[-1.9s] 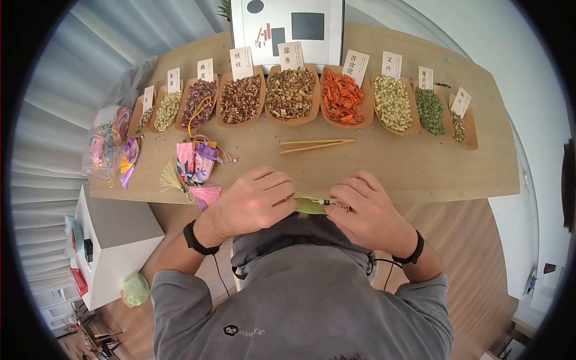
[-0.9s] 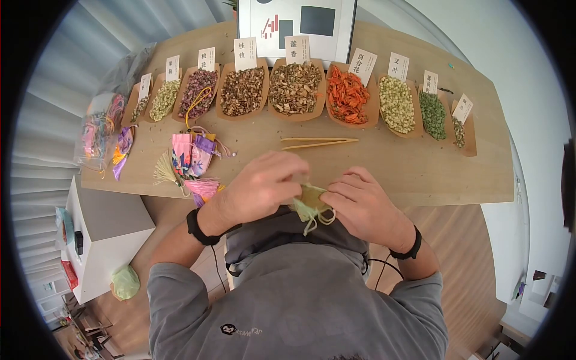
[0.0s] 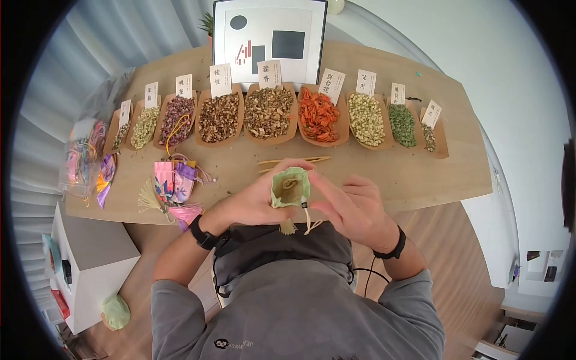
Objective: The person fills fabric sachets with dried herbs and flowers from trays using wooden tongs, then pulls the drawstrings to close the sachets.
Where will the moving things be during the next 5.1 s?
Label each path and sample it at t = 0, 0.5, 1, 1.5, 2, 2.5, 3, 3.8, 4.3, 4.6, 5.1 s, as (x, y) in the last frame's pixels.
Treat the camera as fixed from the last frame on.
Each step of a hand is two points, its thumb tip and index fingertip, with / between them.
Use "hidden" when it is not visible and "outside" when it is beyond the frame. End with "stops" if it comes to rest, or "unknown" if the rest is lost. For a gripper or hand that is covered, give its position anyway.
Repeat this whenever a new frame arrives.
light green fabric sachet: (291, 189) (296, 200) (310, 199) (271, 194) (333, 178) (374, 184) (374, 171) (376, 171) (375, 168) (375, 170) (380, 159)
wooden tongs: (294, 160) (294, 160) (294, 160) (306, 161) (362, 174) (410, 146) (392, 137) (397, 112) (390, 124) stops
left hand: (297, 215)/(312, 164) (299, 220)/(321, 174) (315, 213)/(332, 179) (274, 213)/(290, 175) (320, 194)/(340, 157) (356, 191)/(368, 165) (353, 178)/(364, 154) (358, 179)/(365, 155) (360, 172)/(366, 152) (358, 173)/(366, 154) (373, 171)/(373, 146)
right hand: (316, 205)/(312, 179) (340, 187)/(343, 166) (355, 189)/(364, 170) (325, 172)/(318, 157) (371, 186)/(371, 181) (417, 158)/(418, 152) (400, 146)/(403, 146) (405, 120)/(406, 120) (399, 131)/(400, 130) (398, 133)/(399, 129) (397, 139)/(397, 136)

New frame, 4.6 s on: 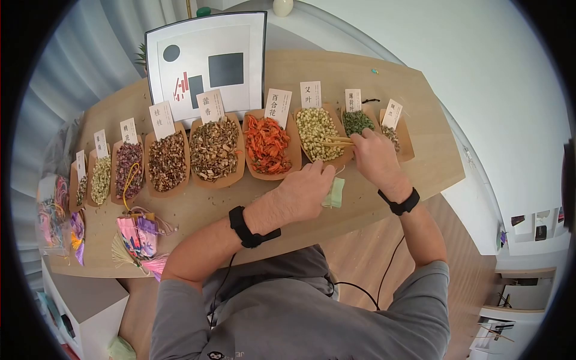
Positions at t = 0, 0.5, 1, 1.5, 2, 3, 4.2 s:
light green fabric sachet: (335, 193) (338, 183) (335, 164) (334, 160) (340, 189) (341, 182) (340, 188)
wooden tongs: (344, 141) (346, 145) (370, 135) (364, 161) (357, 144) (352, 148) (347, 161)
left hand: (317, 199)/(323, 178) (332, 196)/(329, 169) (338, 184)/(326, 158) (341, 176)/(331, 148) (334, 203)/(330, 175) (334, 197)/(330, 169) (330, 203)/(324, 176)
right hand: (356, 147)/(356, 142) (356, 153)/(355, 150) (381, 142)/(384, 141) (387, 167)/(382, 156) (370, 150)/(374, 152) (361, 155)/(364, 154) (369, 166)/(366, 162)

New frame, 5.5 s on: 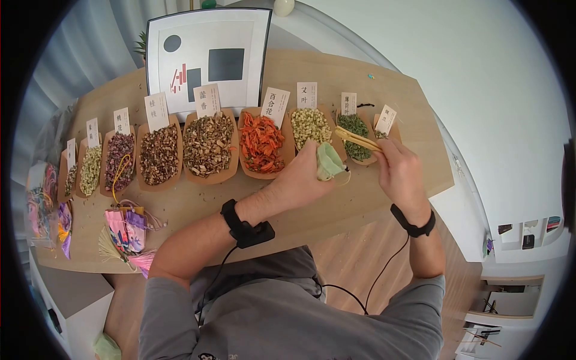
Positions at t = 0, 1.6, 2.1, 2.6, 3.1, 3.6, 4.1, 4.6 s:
light green fabric sachet: (328, 162) hidden (332, 191) (333, 187) (329, 160) (331, 164) (332, 191) (332, 187)
wooden tongs: (362, 141) (347, 139) (337, 151) (339, 151) (364, 148) (364, 149) (328, 136) (340, 158)
right hand: (377, 152)/(379, 148) (358, 148)/(362, 150) (346, 159)/(351, 158) (348, 159)/(351, 158) (381, 160)/(382, 153) (385, 165)/(385, 154) (346, 144)/(342, 139) (352, 165)/(351, 157)

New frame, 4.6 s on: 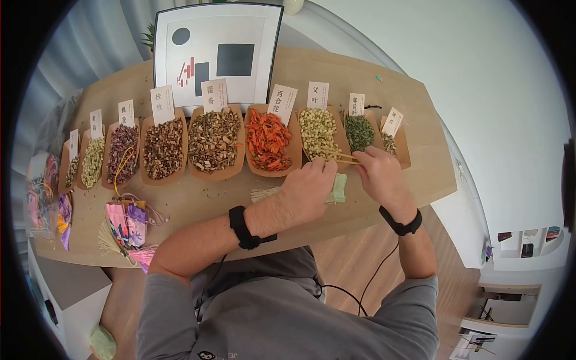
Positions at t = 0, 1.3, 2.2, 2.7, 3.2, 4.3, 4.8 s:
light green fabric sachet: (337, 188) (338, 189) (336, 159) (339, 197) (339, 196) (338, 163) (343, 185)
wooden tongs: (347, 159) (334, 146) (367, 162) (346, 164) (340, 150) (361, 160) (366, 151)
left hand: (326, 201)/(325, 175) (324, 200)/(325, 175) (338, 176)/(329, 148) (325, 207)/(329, 181) (325, 207)/(327, 183) (346, 181)/(333, 150) (331, 201)/(333, 168)
right hand: (358, 166)/(358, 158) (346, 154)/(350, 153) (387, 173)/(386, 162) (363, 170)/(361, 164) (355, 161)/(352, 157) (378, 174)/(378, 165) (382, 162)/(381, 156)

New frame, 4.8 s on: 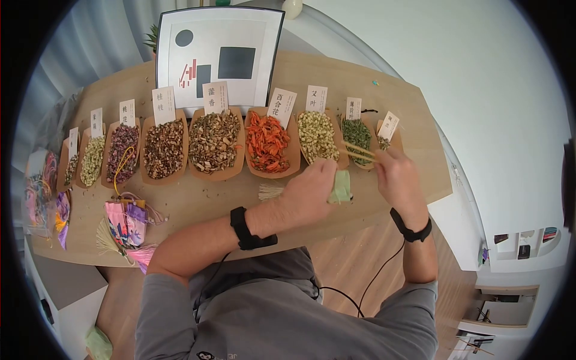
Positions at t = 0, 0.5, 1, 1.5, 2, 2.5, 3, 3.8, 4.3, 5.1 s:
light green fabric sachet: (340, 186) (336, 195) (336, 194) (336, 195) (336, 194) (334, 168) (335, 163) (335, 194) (338, 182) (335, 163)
wooden tongs: (363, 153) (351, 146) (341, 158) (341, 160) (341, 152) (362, 147) (370, 151) (345, 151) (352, 149) (367, 155)
left hand: (329, 201)/(330, 169) (317, 205)/(325, 181) (323, 206)/(327, 176) (319, 205)/(326, 178) (322, 206)/(326, 177) (330, 184)/(324, 158) (334, 180)/(326, 151) (321, 204)/(324, 180) (329, 197)/(325, 171) (334, 180)/(325, 154)
right hand: (378, 163)/(377, 157) (362, 157)/(365, 158) (353, 164)/(356, 164) (355, 168)/(354, 162) (351, 162)/(354, 162) (376, 158)/(376, 154) (386, 168)/(386, 156) (355, 160)/(356, 159) (362, 157)/(364, 154) (384, 171)/(383, 158)

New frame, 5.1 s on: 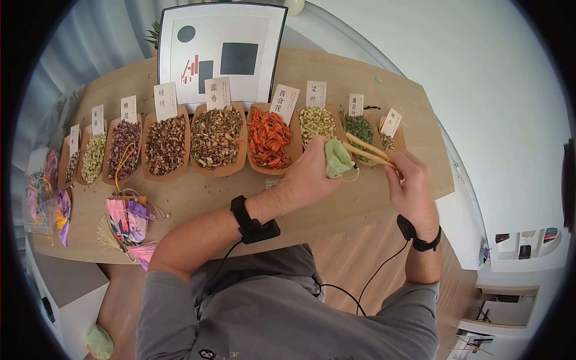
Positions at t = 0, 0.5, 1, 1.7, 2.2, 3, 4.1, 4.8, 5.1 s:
light green fabric sachet: (337, 159) (340, 193) (339, 193) (339, 191) (338, 161) (340, 191) (341, 183) (339, 159) (342, 190)
wooden tongs: (370, 151) (336, 130) (338, 158) (334, 146) (363, 138) (347, 161) (340, 145) (367, 151) (355, 159)
left hand: (336, 176)/(327, 150) (325, 207)/(327, 180) (322, 203)/(326, 178) (323, 202)/(326, 177) (337, 178)/(328, 154) (330, 203)/(331, 173) (330, 197)/(329, 171) (340, 176)/(329, 146) (330, 202)/(330, 173)
right hand: (387, 167)/(386, 154) (352, 139)/(350, 133) (355, 164)/(352, 155) (346, 154)/(348, 152) (380, 152)/(379, 145) (363, 167)/(358, 157) (354, 154)/(356, 153) (381, 168)/(379, 156) (372, 165)/(368, 156)

